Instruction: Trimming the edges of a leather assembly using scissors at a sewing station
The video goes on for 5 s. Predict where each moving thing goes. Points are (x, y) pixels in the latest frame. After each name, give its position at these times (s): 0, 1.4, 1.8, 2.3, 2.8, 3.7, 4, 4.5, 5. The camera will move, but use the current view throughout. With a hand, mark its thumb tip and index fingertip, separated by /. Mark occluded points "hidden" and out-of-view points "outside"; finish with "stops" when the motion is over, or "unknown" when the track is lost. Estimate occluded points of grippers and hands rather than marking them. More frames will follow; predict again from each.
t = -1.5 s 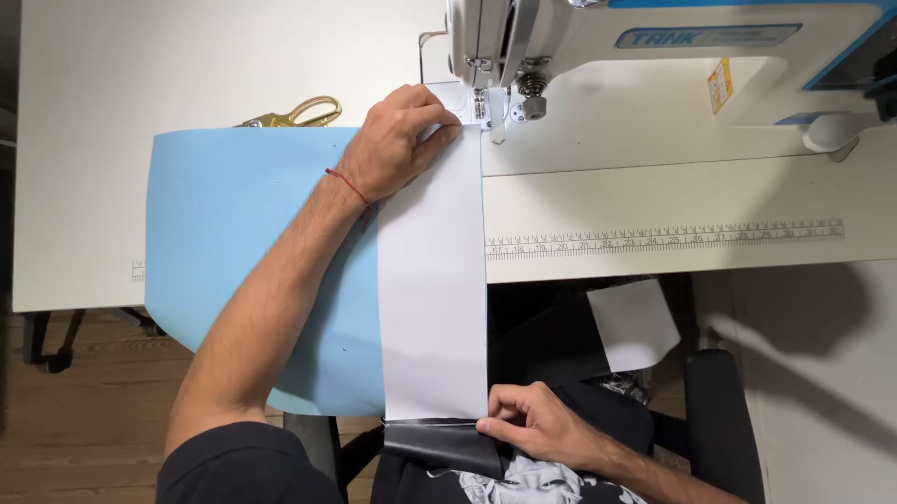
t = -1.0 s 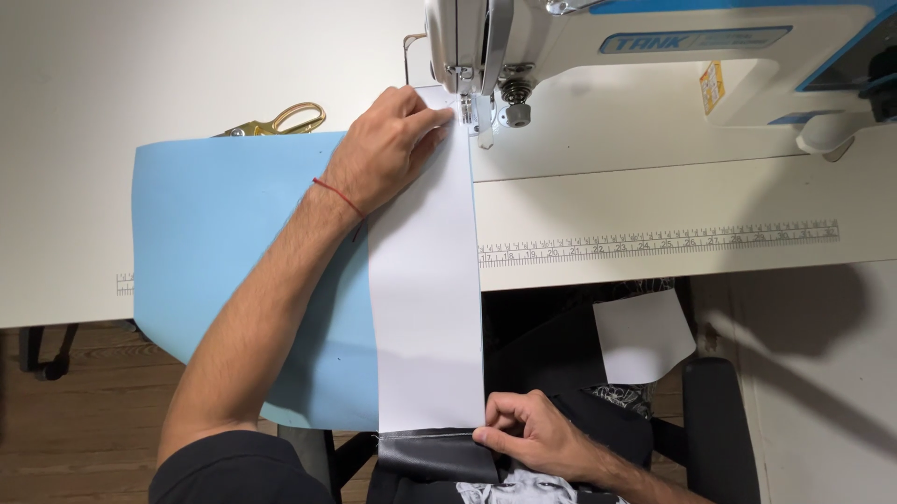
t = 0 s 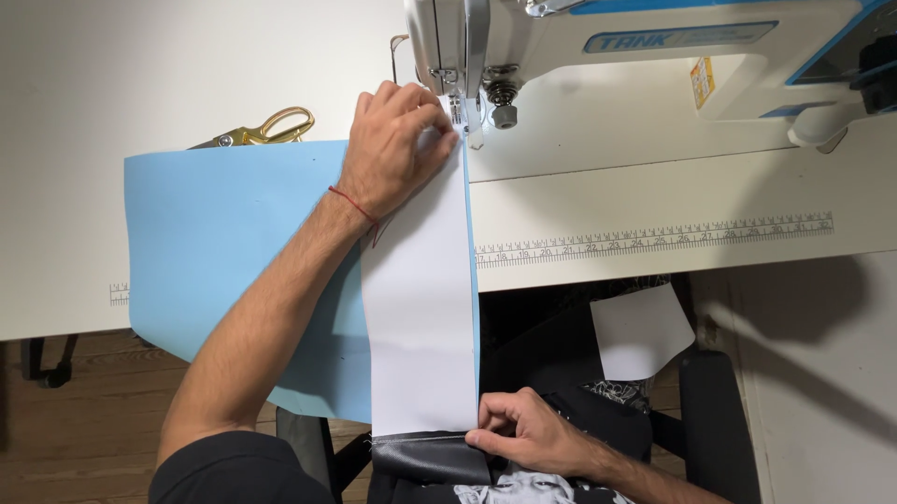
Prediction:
light blue leather panel: (255, 252) (262, 251) (263, 249) (259, 236) (257, 229) (262, 222) (261, 223) stops
white and black leather strip: (422, 319) (429, 312) (434, 310) (429, 306) (429, 300) stops
left hand: (457, 133)/(442, 135) (438, 251)/(443, 170) (441, 253)/(445, 167) (437, 245)/(441, 159) (438, 237)/(440, 151) stops
right hand: (466, 437)/(488, 441) (474, 340)/(495, 290) (471, 341)/(496, 364) (468, 344)/(485, 365) (470, 340)/(484, 361) (471, 340)/(503, 362) (471, 340)/(499, 362) (473, 339)/(507, 363) (473, 339)/(510, 362)

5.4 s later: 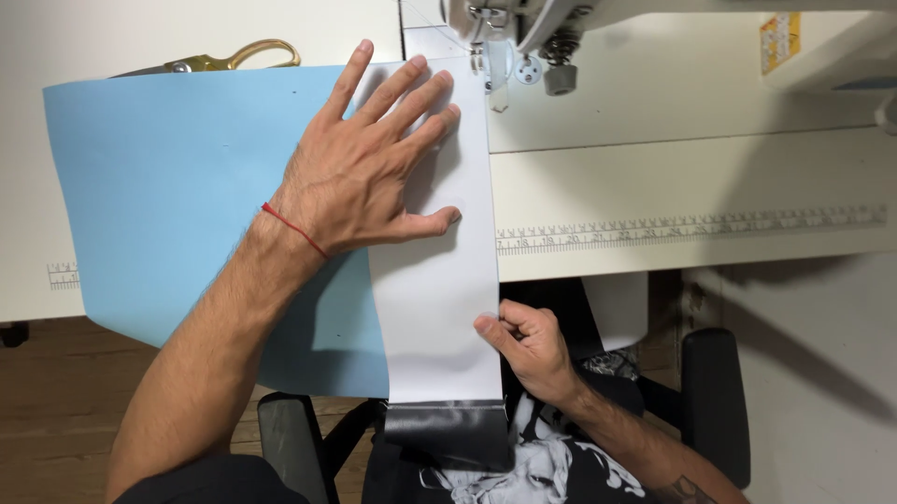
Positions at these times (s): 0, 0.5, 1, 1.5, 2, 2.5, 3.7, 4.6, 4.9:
light blue leather panel: (235, 207) (236, 226) (237, 222) (238, 236) (236, 235) (237, 217) (235, 205) (226, 205) (225, 207)
white and black leather strip: (437, 283) (434, 282) (439, 287) (439, 287) (439, 290) (433, 278) (430, 267) stops
left hand: (458, 218)/(454, 109) (471, 222)/(458, 114) (469, 214)/(442, 137) (463, 221)/(463, 108) (465, 218)/(465, 106) (464, 225)/(465, 101) (461, 226)/(463, 109) (462, 231)/(466, 105) (462, 227)/(466, 99)
right hand: (481, 321)/(516, 346) (471, 369)/(475, 369) (478, 366)/(504, 372) (479, 367)/(503, 372) (480, 369)/(504, 374) (578, 296)/(568, 307) (789, 133)/(787, 142) (576, 301)/(565, 329) (465, 293)/(489, 306)

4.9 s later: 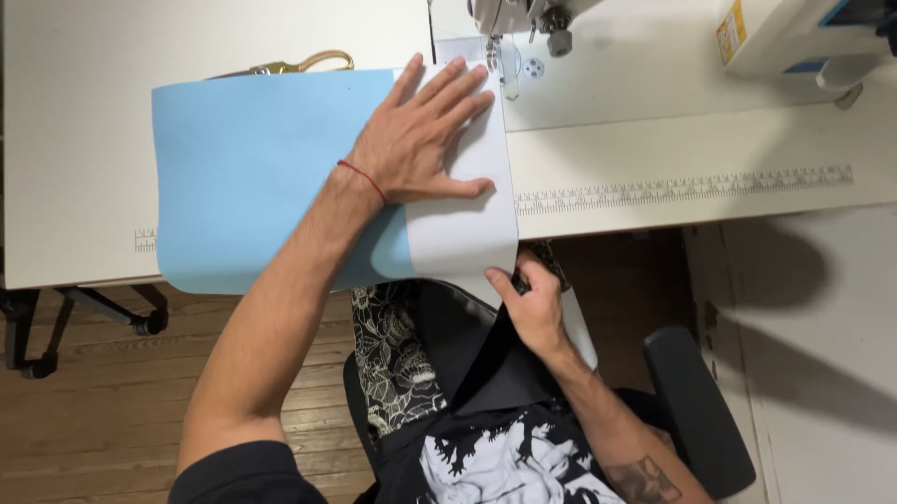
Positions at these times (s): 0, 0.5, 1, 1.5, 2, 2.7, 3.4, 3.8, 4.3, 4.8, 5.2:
light blue leather panel: (297, 175) (302, 191) (301, 182) (300, 166) (304, 164) (304, 155) (302, 137) (305, 139) (303, 137) (300, 122) (298, 104)
white and black leather strip: (462, 238) (466, 249) (467, 248) (464, 235) (464, 230) (464, 222) (465, 198) (466, 203) (465, 203) (464, 181) (460, 160)
left hand: (491, 192)/(491, 91) (491, 185)/(491, 85) (490, 181)/(490, 81) (486, 162)/(484, 71) (491, 175)/(489, 86) (493, 166)/(490, 73) (490, 140)/(491, 52) (492, 159)/(490, 73) (489, 161)/(490, 75) (489, 138)/(489, 50) (487, 119)/(483, 36)
right hand: (491, 273)/(513, 286) (505, 292)/(525, 316) (505, 288)/(524, 314) (504, 272)/(524, 299) (496, 291)/(520, 310) (503, 282)/(529, 306) (513, 268)/(521, 295) (508, 275)/(508, 291) (506, 279)/(507, 289) (513, 262)/(514, 281) (513, 249)/(513, 277)

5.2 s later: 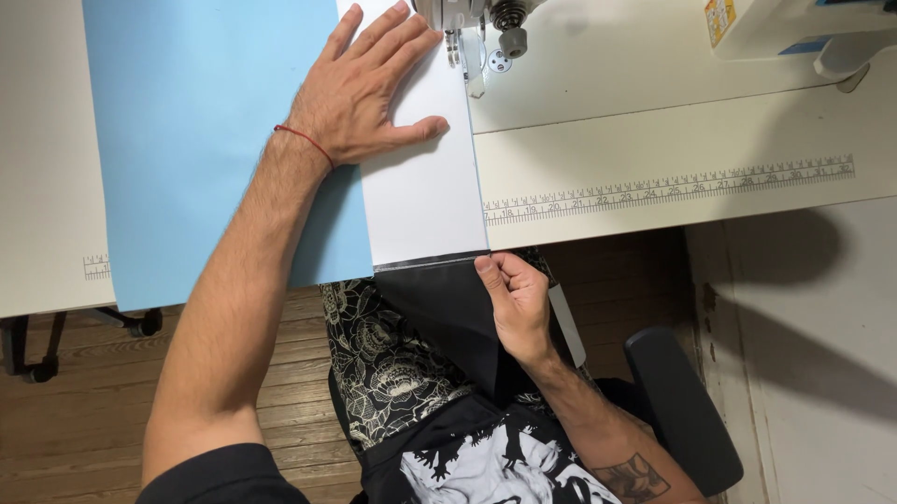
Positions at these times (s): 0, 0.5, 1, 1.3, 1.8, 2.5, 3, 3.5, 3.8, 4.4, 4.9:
light blue leather panel: (231, 123) (219, 130) (218, 135) (217, 133) (209, 129) (214, 127) (210, 126) (206, 115) (206, 104) (201, 102) (197, 106)
white and black leather strip: (419, 171) (422, 203) (436, 193) (432, 191) (429, 186) (428, 184) (418, 164) (417, 143) (418, 133) (422, 146) (418, 148)
left hand: (444, 126)/(435, 33) (456, 154)/(450, 94) (452, 224)/(451, 123) (453, 223)/(450, 121) (447, 220)/(444, 121) (447, 224)/(443, 114) (437, 200)/(435, 90) (434, 177)/(435, 68) (433, 168)/(435, 60) (436, 183)/(438, 88) (428, 181)/(436, 90)
right hand: (481, 261)/(483, 290) (477, 276)/(486, 294) (485, 279)/(503, 270) (467, 224)/(471, 164) (464, 229)/(461, 161) (464, 217)/(464, 153) (454, 196)/(460, 126) (452, 176)/(461, 105) (452, 169)/(461, 96) (458, 183)/(458, 123) (453, 196)/(457, 113)

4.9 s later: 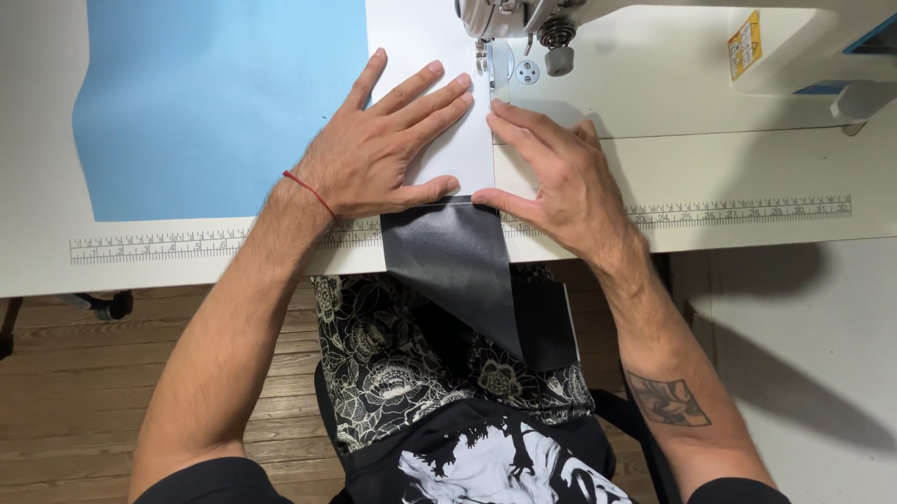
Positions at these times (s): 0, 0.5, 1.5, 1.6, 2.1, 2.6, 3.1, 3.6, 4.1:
light blue leather panel: (224, 87) (223, 84) (222, 65) stops
white and black leather strip: (448, 151) (446, 152) (444, 119) (445, 118) (442, 181) (451, 193) (438, 183) stops
left hand: (458, 186)/(472, 94) (458, 186)/(474, 96) (456, 150)/(470, 61) (459, 151)/(471, 58) (461, 150)/(480, 124) (466, 190)/(481, 165) (462, 174)/(486, 161) (457, 165)/(482, 163) (478, 158)/(479, 137)
right hand: (477, 201)/(491, 119) (483, 185)/(485, 131) (478, 153)/(485, 94) (480, 153)/(484, 94) (487, 280)/(521, 268) (391, 364)/(414, 280) (387, 329)/(383, 242) (521, 212)/(511, 179) (498, 196)/(489, 170)

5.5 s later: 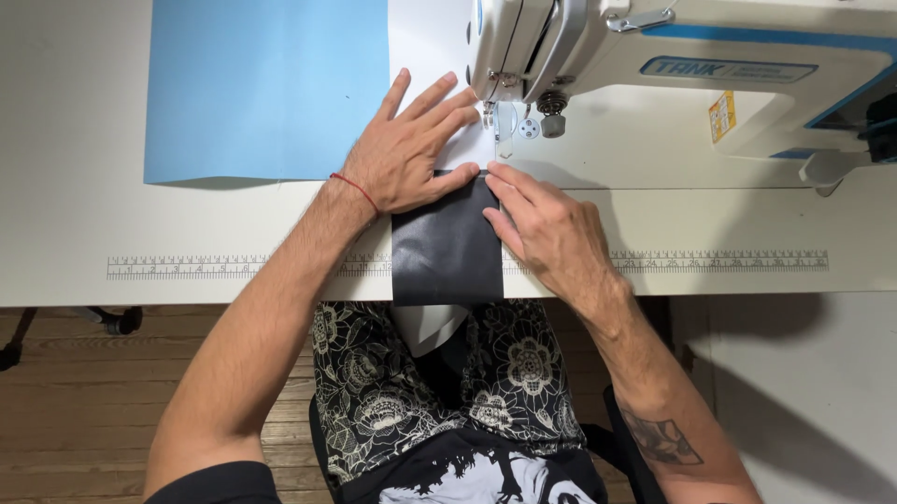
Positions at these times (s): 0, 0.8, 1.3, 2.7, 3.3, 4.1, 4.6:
light blue leather panel: (266, 77) (266, 69) (257, 69) (253, 75) (247, 54) (249, 33) (249, 33)
white and black leather strip: (443, 189) (445, 186) (437, 181) (437, 172) (433, 211) stops
left hand: (479, 168)/(476, 115) (478, 160)/(472, 112) (467, 156)/(467, 110) (464, 137)/(455, 112) (493, 160)/(452, 154) (463, 150)/(462, 144) (472, 149)/(467, 142)
right hand: (489, 210)/(490, 177) (484, 202)/(490, 165) (477, 203)/(485, 171) (478, 189)/(488, 153) (451, 254)/(468, 200) (538, 130)/(547, 110) (543, 128)/(565, 145)

